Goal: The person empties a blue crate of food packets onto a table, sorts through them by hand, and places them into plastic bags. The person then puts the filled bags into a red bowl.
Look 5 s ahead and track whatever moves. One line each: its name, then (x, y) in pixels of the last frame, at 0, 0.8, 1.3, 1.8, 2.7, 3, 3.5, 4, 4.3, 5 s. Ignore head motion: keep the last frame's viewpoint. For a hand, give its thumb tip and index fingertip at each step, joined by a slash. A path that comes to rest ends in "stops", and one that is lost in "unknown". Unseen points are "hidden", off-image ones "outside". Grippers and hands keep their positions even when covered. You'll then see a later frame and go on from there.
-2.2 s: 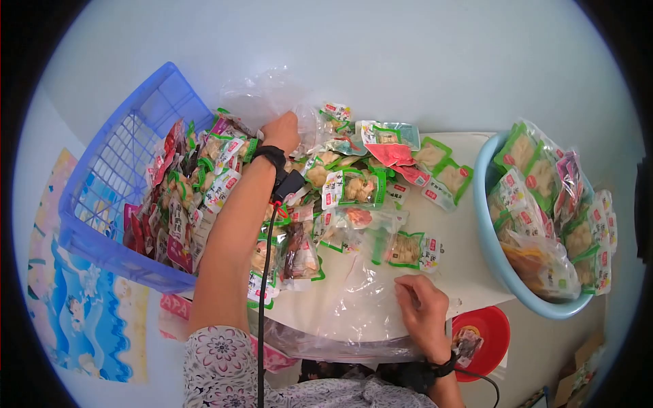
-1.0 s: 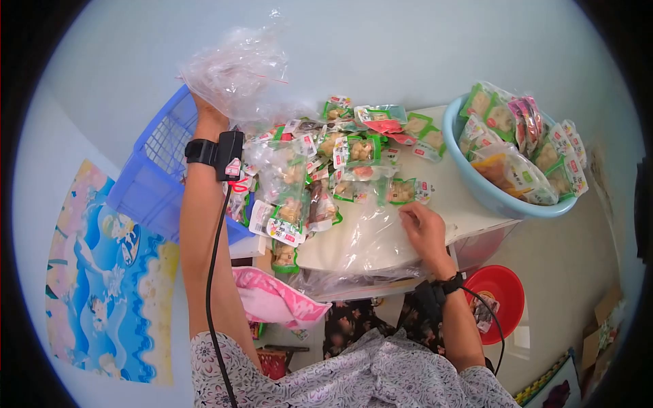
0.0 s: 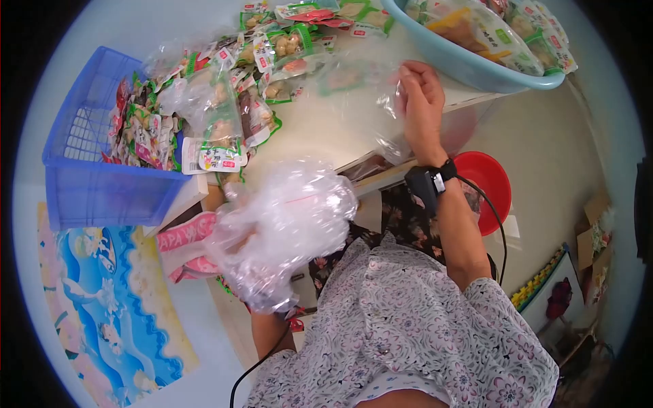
large bundle of clear plastic bags: (286, 226) (277, 232) (302, 242) (353, 219) (326, 207) (329, 199) (325, 201) (300, 206) (299, 203) hidden
clear zip bag with red seal: (365, 102) (404, 232) (420, 252) (440, 234) (396, 244) (388, 244) (409, 258) (389, 261) (382, 250) (355, 204)
wooden drawer with white front: (357, 182) (364, 186) (381, 205) (371, 205) (357, 216) (357, 216) (357, 216) (349, 212) (341, 203) (335, 175)
left hand: (267, 234)/(262, 229) (273, 258)/(267, 253) (277, 262)/(270, 255) (342, 213)/(348, 202) (361, 243)/(368, 207) (366, 222)/(367, 187) (354, 190)/(347, 162) (359, 237)/(353, 202) (348, 237)/(347, 219) (324, 202)/(312, 182)
right hand: (404, 70)/(400, 69) (372, 198)/(365, 190) (394, 239)/(387, 230) (402, 234)/(396, 227) (375, 195)/(380, 189) (385, 185)/(381, 176) (395, 261)/(391, 253) (387, 253)/(379, 245) (378, 236)/(369, 228) (352, 174)/(350, 179)

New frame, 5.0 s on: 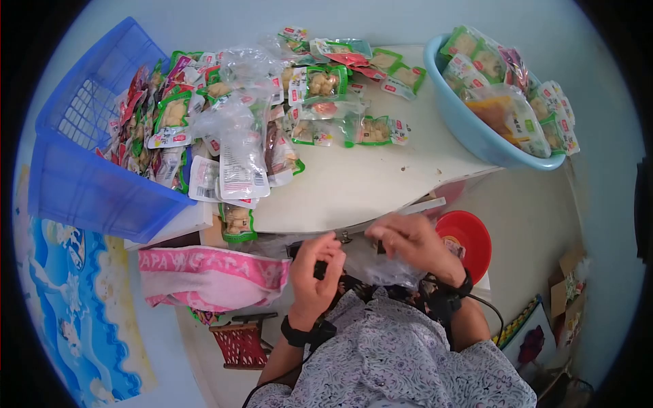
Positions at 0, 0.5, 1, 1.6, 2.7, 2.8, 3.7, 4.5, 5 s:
clear zip bag with red seal: (375, 263) (373, 226) (347, 200) (269, 206) (363, 197) (370, 191) (381, 182) (354, 199) (369, 191)
green and white snack packet: (383, 131) (383, 131) (383, 131) (383, 131) (383, 131) (383, 131) (451, 158) (461, 182) (421, 179)
left hand: (341, 256)/(333, 236) (329, 229)/(330, 204) (303, 235)/(296, 228) (327, 290)/(316, 258) (335, 202)/(321, 171) (341, 204)/(327, 172) (374, 198)/(362, 170) (415, 197)/(404, 196) (427, 192)/(427, 189)
right hand: (377, 234)/(371, 238) (396, 172)/(393, 153) (400, 215)/(404, 190) (400, 198)/(397, 181) (414, 170)/(414, 150) (423, 155)/(420, 136) (471, 170)/(473, 172) (482, 189)/(478, 189) (442, 178)/(438, 179)

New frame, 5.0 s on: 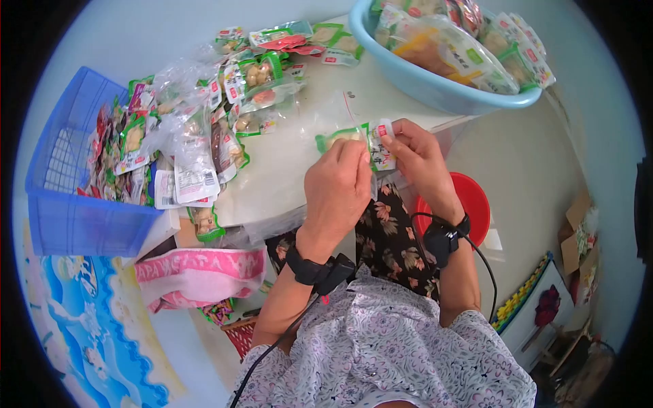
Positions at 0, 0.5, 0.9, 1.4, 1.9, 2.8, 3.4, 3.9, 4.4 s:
clear zip bag with red seal: (301, 168) (282, 179) (282, 182) (282, 180) (285, 177) (283, 171) (261, 182) (263, 173) (299, 130)
green and white snack packet: (357, 145) (307, 155) (309, 156) (309, 156) (309, 156) (309, 156) hidden hidden hidden
green and white snack packet: (206, 222) (206, 222) (205, 219) (212, 220) (229, 258) (370, 115) (341, 142) (288, 142) (305, 125)
white-backed snack packet: (166, 190) (166, 190) (166, 190) (166, 190) (185, 219) (191, 221) stops
left hand: (365, 157)/(363, 154) (346, 156)/(340, 140) (214, 240)/(197, 225) (214, 228)/(200, 215) (214, 269)/(210, 248) (279, 174)/(258, 151) (321, 145)/(295, 130) (316, 118)/(315, 105) (244, 233)/(221, 219)
right hand: (385, 139)/(383, 141) (350, 134)/(348, 134) (350, 133)/(352, 133) (346, 134)/(351, 137) (350, 134)/(354, 136) (397, 101)/(391, 105) (359, 121)/(353, 127) (323, 109)/(318, 114) (325, 115)/(326, 101)

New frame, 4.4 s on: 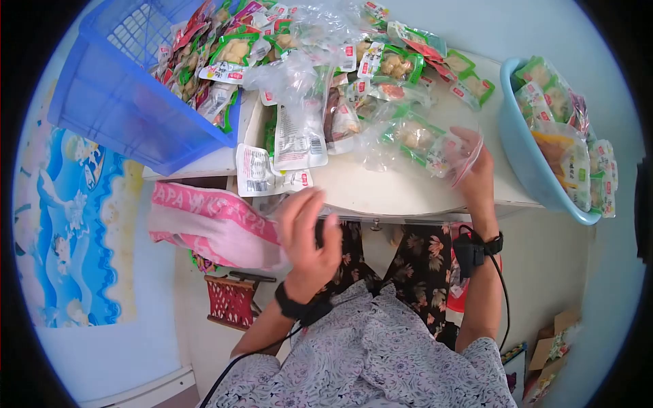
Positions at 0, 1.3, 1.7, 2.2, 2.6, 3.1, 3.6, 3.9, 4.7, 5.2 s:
clear zip bag with red seal: (418, 143) (421, 144) (422, 135) (431, 141) (418, 178) (441, 168) (430, 168) (434, 166) (422, 179) (413, 174)
green and white snack packet: hidden hidden hidden (456, 144) (457, 167) (463, 166) (451, 172) (440, 182) (427, 195) (432, 197)
green and white snack packet: (423, 141) (427, 143) (415, 138) (416, 139) (426, 165) (434, 166) (428, 155) (420, 143) (415, 148) (397, 150)
crumpled clear plastic bag: (291, 85) (310, 67) stops
white-backed snack packet: (264, 173) (264, 105) stops
left hand: (330, 217)/(319, 193) (307, 146)/(306, 116) (372, 169)/(380, 135) (361, 165)/(371, 151) (332, 207)/(350, 196) (386, 190)/(393, 162) (436, 181)/(426, 137) (425, 164)/(409, 127) (421, 164)/(413, 133) (424, 185)/(424, 163)
right hand: (448, 144)/(452, 132) (453, 147)/(460, 136) (466, 142)/(461, 138) (472, 160)/(465, 162) (483, 194)/(475, 208) (493, 162)/(494, 160) (468, 174)/(461, 165) (473, 187)/(465, 183) (461, 190)/(453, 178) (436, 165)/(457, 144)

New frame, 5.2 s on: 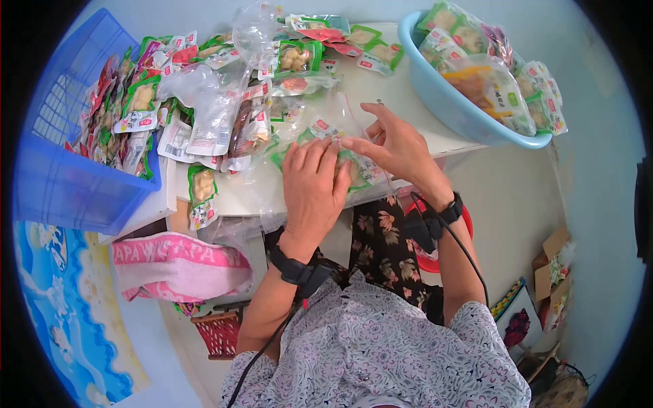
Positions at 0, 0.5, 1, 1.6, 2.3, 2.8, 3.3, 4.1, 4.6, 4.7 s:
clear zip bag with red seal: (324, 158) (300, 161) (228, 169) (330, 139) (338, 133) (354, 138) (366, 136) (408, 146) stops
green and white snack packet: (357, 173) (345, 172) (298, 173) (329, 175) (341, 159) (321, 170) stops
green and white snack packet: (309, 141) (309, 141) (273, 157) (311, 144) (327, 128) stops
green-edged snack packet with clear window: (293, 58) (293, 58) (293, 58) (293, 58) (293, 58) (303, 53) (293, 61) (449, 159) (449, 170) (449, 169)
crumpled clear plastic bag: (255, 33) (255, 33) (255, 33) (255, 33) (255, 33) (255, 33) (248, 26) (318, 90) (284, 95) (289, 80)
left hand: (343, 165)/(336, 143) (316, 177)/(303, 146) (269, 198)/(248, 173) (273, 176)/(229, 151) (323, 166)/(323, 148) (313, 70)/(315, 46) (287, 52)/(282, 49) (413, 179)/(412, 163) (345, 147)/(331, 104) (320, 98)/(315, 58)
right hand: (348, 142)/(369, 114) (347, 120)/(358, 123) (259, 82)/(292, 94) (387, 72)/(393, 80) (381, 149)/(388, 150) (405, 122)/(396, 130) (402, 126)/(394, 132) (468, 167)/(458, 158) (466, 179)/(458, 171) (467, 177)/(458, 170)

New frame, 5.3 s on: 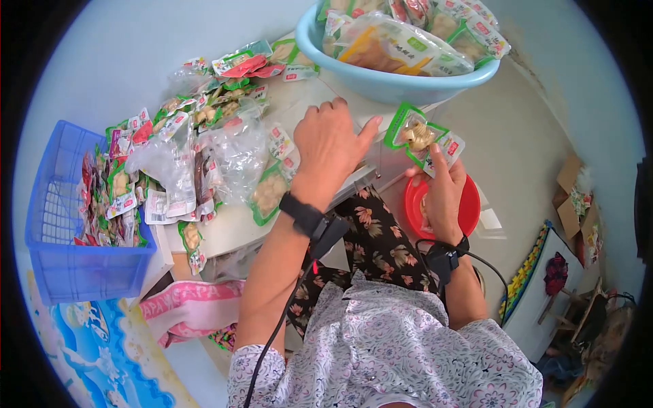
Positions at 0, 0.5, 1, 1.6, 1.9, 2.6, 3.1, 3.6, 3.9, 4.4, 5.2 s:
clear zip bag with red seal: (311, 148) (315, 153) (271, 166) (241, 184) (245, 181) (250, 175) (290, 156) (294, 155) (301, 157) (295, 165) (290, 163)
green-edged snack packet with clear window: (423, 139) (408, 148) (345, 131) (278, 152) stops
crumpled clear plastic bag: (165, 163) (165, 163) (165, 163) (165, 163) (165, 163) (165, 163) (165, 163) (163, 162) (177, 165) (147, 224) (222, 268)
crumpled clear plastic bag: (238, 153) (238, 153) (238, 153) (238, 153) (238, 153) (238, 153) (228, 169) (193, 155) (197, 159) (174, 221) (242, 266)
left hand: (369, 122)/(339, 117) (338, 166)/(332, 170) (340, 168)/(334, 169) (325, 163)/(317, 161) (314, 169)/(307, 172) (291, 189)/(279, 181) (230, 206)/(207, 184) (173, 178)/(168, 170) (181, 180)/(168, 168) (164, 235)/(146, 225) (229, 282)/(223, 274)
right hand: (437, 145)/(427, 142) (425, 151)/(413, 147) (354, 131)/(354, 136) (313, 161)/(304, 153) (293, 158)/(276, 134) (299, 140)/(292, 126) (351, 117)/(349, 114) (366, 125)/(363, 120) (378, 128)/(376, 123) (363, 164)/(360, 155) (298, 275)/(293, 272)

